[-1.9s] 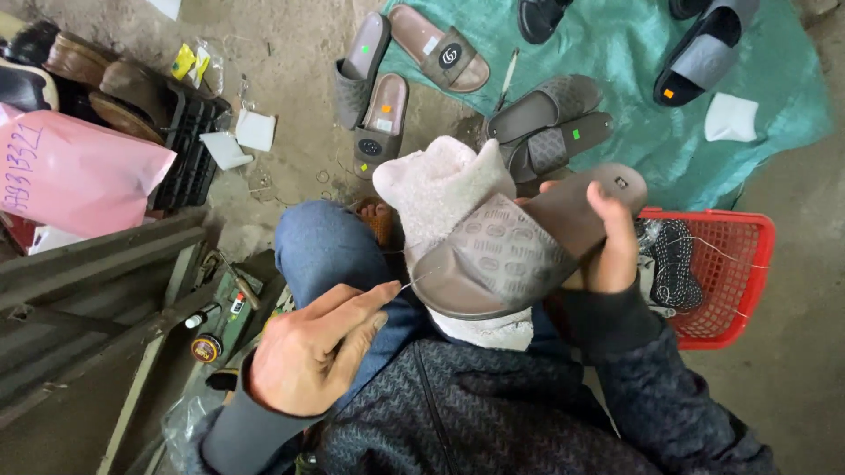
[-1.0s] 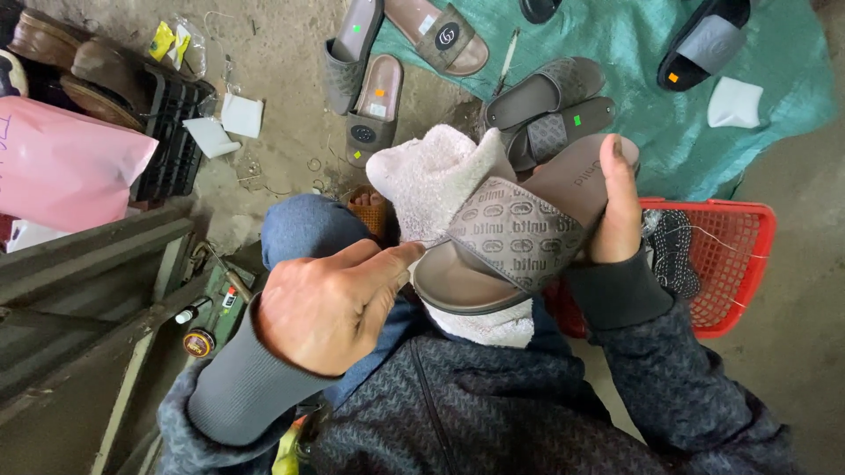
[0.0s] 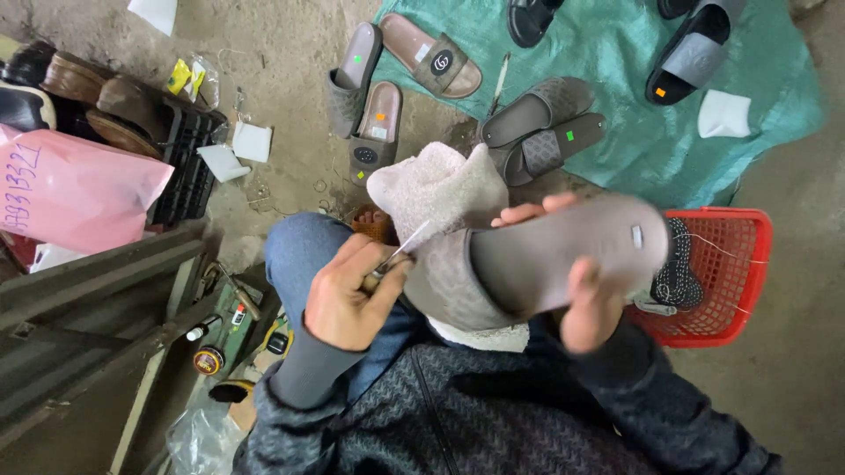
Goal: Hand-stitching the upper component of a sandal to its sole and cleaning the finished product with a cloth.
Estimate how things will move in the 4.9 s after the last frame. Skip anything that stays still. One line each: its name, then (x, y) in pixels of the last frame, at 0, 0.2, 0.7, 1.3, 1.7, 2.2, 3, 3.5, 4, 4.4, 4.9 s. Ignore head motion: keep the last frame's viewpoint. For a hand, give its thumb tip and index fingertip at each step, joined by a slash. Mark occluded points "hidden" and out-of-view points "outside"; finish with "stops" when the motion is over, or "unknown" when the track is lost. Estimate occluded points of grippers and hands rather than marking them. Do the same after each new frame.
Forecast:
grey-brown slide sandal with lettered strap: (531, 261) (448, 338) (399, 352) (406, 353) (408, 352) (402, 347) (517, 298) (526, 210) stops
stitching awl: (391, 260) (332, 271) (327, 310) (346, 305) (359, 305) (352, 302) (309, 296) (410, 275) (416, 240) stops
dark stitching thread: (464, 262) (482, 267) (422, 277) (433, 286) (433, 292) (457, 308) stops
left hand: (403, 266)/(396, 272) (355, 282)/(361, 288) (353, 298)/(359, 295) (356, 298)/(369, 287) (366, 305)/(377, 295) (364, 299)/(373, 288) (304, 321)/(308, 302) (382, 311)/(403, 273) (385, 273)/(412, 240) (389, 270)/(415, 239) (402, 274)/(419, 240)
right hand: (574, 271)/(549, 210) (436, 419)/(454, 321) (446, 284)/(438, 263) (414, 300)/(407, 288) (406, 305)/(441, 291) (437, 369)/(411, 372) (503, 335)/(519, 226) (567, 154)/(521, 154) (560, 144)/(520, 148) (557, 146)/(518, 149) (553, 162)/(515, 155)

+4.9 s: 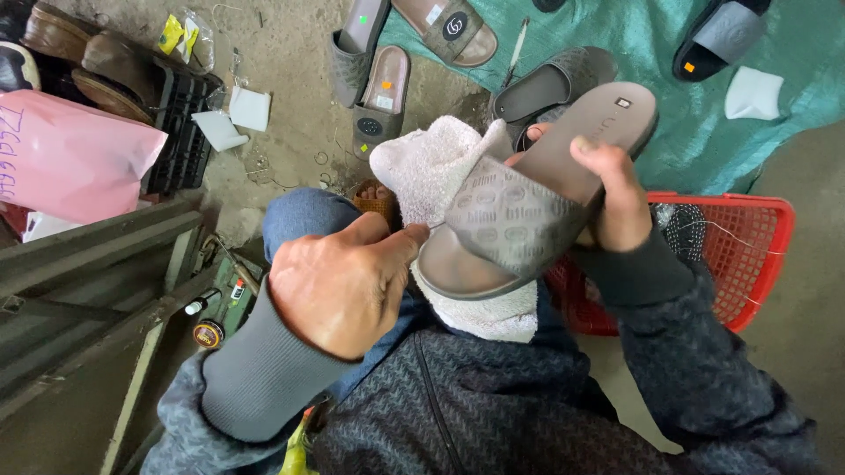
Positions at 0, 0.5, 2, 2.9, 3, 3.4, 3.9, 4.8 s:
grey-brown slide sandal with lettered strap: (541, 193) (473, 351) (413, 322) (400, 351) (402, 349) (410, 344) (413, 339) (398, 334)
stitching awl: (428, 231) (398, 284) (396, 276) (352, 297) (353, 296) (361, 287) (356, 293) (313, 300)
dark stitching thread: (461, 297) (461, 297) (461, 297) (438, 281) (436, 279) (424, 272) (432, 271) (390, 282)
left hand: (405, 265)/(425, 228) (375, 299)/(402, 276) (387, 289)/(397, 277) (340, 311)/(354, 299) (338, 310)/(354, 301) (339, 303)/(362, 286) (373, 299)/(367, 289) (340, 317)/(296, 310)
right hand: (578, 148)/(534, 137) (499, 365)/(478, 283) (464, 346)/(447, 316) (407, 284)/(415, 287) (429, 305)/(432, 308) (426, 281)/(413, 263) (456, 276)/(441, 279) (420, 264)/(400, 253)

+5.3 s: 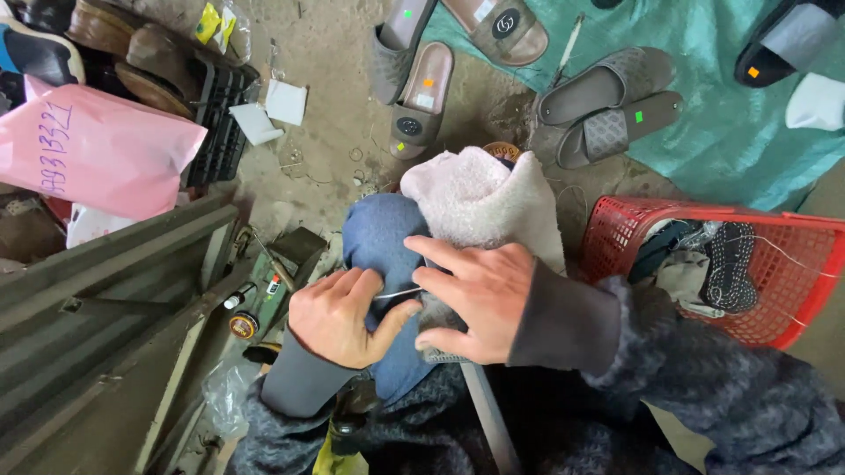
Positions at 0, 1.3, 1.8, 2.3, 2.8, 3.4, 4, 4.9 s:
grey-brown slide sandal with lettered strap: (469, 369) (470, 345) (470, 345) (468, 346) (470, 347) (602, 385) (599, 406) (477, 390)
stitching awl: (383, 297) (380, 286) (387, 305) (368, 308) (364, 295) (427, 268) (453, 264) (311, 328)
dark stitching thread: (420, 289) (564, 324) (517, 282) (535, 266) stops
left hand: (413, 308)/(370, 302) (383, 293)/(347, 308) (401, 303)/(403, 281) (397, 311)/(370, 322) (391, 282)/(382, 299) (451, 266)/(423, 291) (464, 264)/(479, 238) (335, 312)/(341, 313)
right hand: (423, 342)/(423, 279) (566, 369)/(574, 393) (542, 321)/(542, 289) (482, 314)/(465, 286) (499, 379)/(469, 373) (553, 405)/(583, 304) (553, 437)/(575, 333) (504, 371)/(477, 353)

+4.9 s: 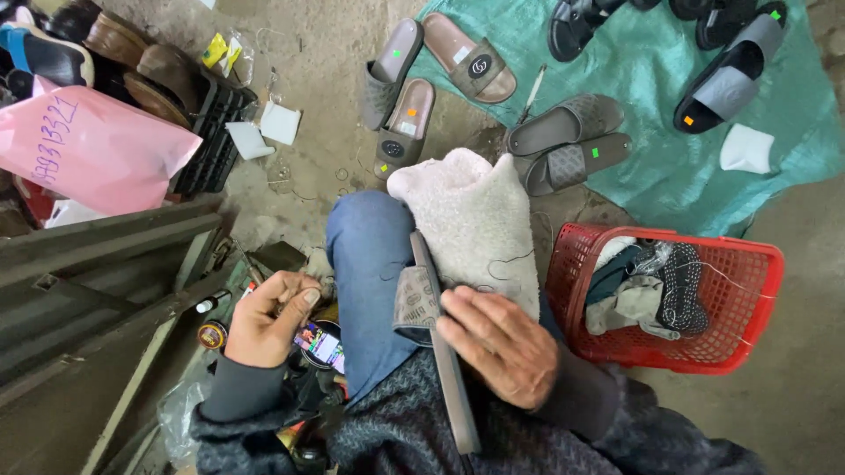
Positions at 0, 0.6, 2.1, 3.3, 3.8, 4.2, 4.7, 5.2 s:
grey-brown slide sandal with lettered strap: (438, 340) (416, 322) (510, 324) (537, 288) (522, 302) (528, 301) (494, 317) (422, 300)
stitching awl: (288, 306) (294, 308) (416, 337) (425, 253) (424, 243) (429, 246) (403, 271) (380, 274)
dark stitching thread: (504, 267) (504, 267) (504, 267) (517, 210) (506, 220) (517, 216) (562, 250) (562, 250)
left hand: (312, 291)/(317, 295) (310, 301)/(324, 290) (371, 374)/(402, 333) (404, 270)/(421, 249) (407, 260)/(424, 241) (410, 263)/(428, 243) (393, 289)/(407, 264) (373, 285)/(384, 269)
right hand: (465, 337)/(441, 317) (485, 283)/(493, 310) (481, 351)/(527, 283) (524, 331)/(541, 192) (512, 345)/(531, 216) (526, 339)/(543, 215) (500, 346)/(502, 247) (456, 315)/(435, 294)

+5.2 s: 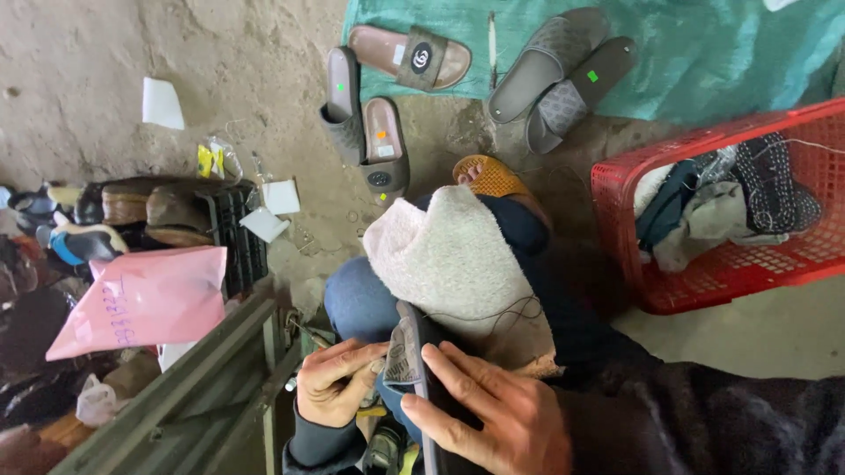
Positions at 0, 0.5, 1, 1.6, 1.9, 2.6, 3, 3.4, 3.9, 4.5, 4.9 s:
grey-brown slide sandal with lettered strap: (415, 385) (430, 381) (438, 400) (451, 395) (455, 394) (457, 383) (447, 383) (444, 381) (448, 381) (420, 393) (420, 393)
stitching awl: (383, 351) (399, 336) (398, 377) (403, 365) (404, 365) (408, 354) (390, 356) (370, 361) (331, 369) (350, 351) (353, 352)
dark stitching thread: (508, 313) (508, 313) (488, 319) (481, 372) (458, 335) (448, 340) (439, 345) (406, 345) (374, 344) (376, 335) (375, 332)
left hand: (380, 365)/(385, 344) (391, 346)/(399, 334) (394, 384)/(403, 376) (397, 375)/(401, 372) (400, 380)/(405, 375) (415, 366)/(388, 375) (412, 366)/(383, 361) (412, 367)/(369, 376) (352, 369)/(322, 387) (373, 353)/(338, 366) (369, 366)/(349, 361)
right hand: (439, 409)/(407, 399) (447, 414)/(420, 397) (553, 301)/(566, 285) (502, 397)/(497, 406) (467, 344)/(450, 329) (471, 333)/(460, 336) (459, 337)/(450, 351) (425, 380)/(466, 362) (468, 374)/(458, 338) (505, 379)/(502, 382) (379, 326)/(380, 319)

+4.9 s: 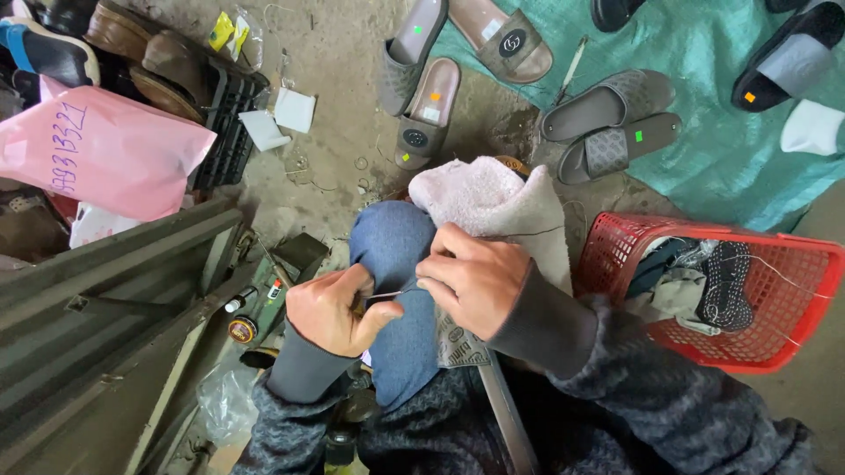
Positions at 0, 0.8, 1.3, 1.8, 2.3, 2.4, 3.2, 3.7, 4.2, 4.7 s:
grey-brown slide sandal with lettered strap: (483, 363) (483, 363) (483, 363) (475, 354) (483, 354) (483, 354) (582, 367) (594, 366) (602, 363) (565, 364)
stitching awl: (376, 297) (390, 296) (358, 291) (348, 286) (411, 328) (410, 319) (442, 276) (457, 274) (458, 281) (426, 288)
dark stitching thread: (415, 285) (436, 277) (427, 288) (537, 306) (548, 332) (440, 293) (536, 311) (628, 328) (643, 323) (599, 337)
left hand: (398, 316)/(361, 305) (411, 296)/(419, 294) (400, 283)/(372, 294) (368, 278)/(357, 272) (403, 300)/(419, 312) (408, 293)/(429, 298) (471, 282)/(483, 261) (475, 268)/(484, 262) (481, 267)/(497, 253) (455, 283)/(454, 283)
right hand: (423, 280)/(422, 274) (444, 271)/(434, 273) (498, 355)/(497, 303) (472, 384)/(482, 289) (542, 378)/(538, 348) (533, 385)/(530, 364) (560, 436)/(596, 322) (576, 439)/(606, 322) (593, 445)/(615, 317) (567, 430)/(585, 330)

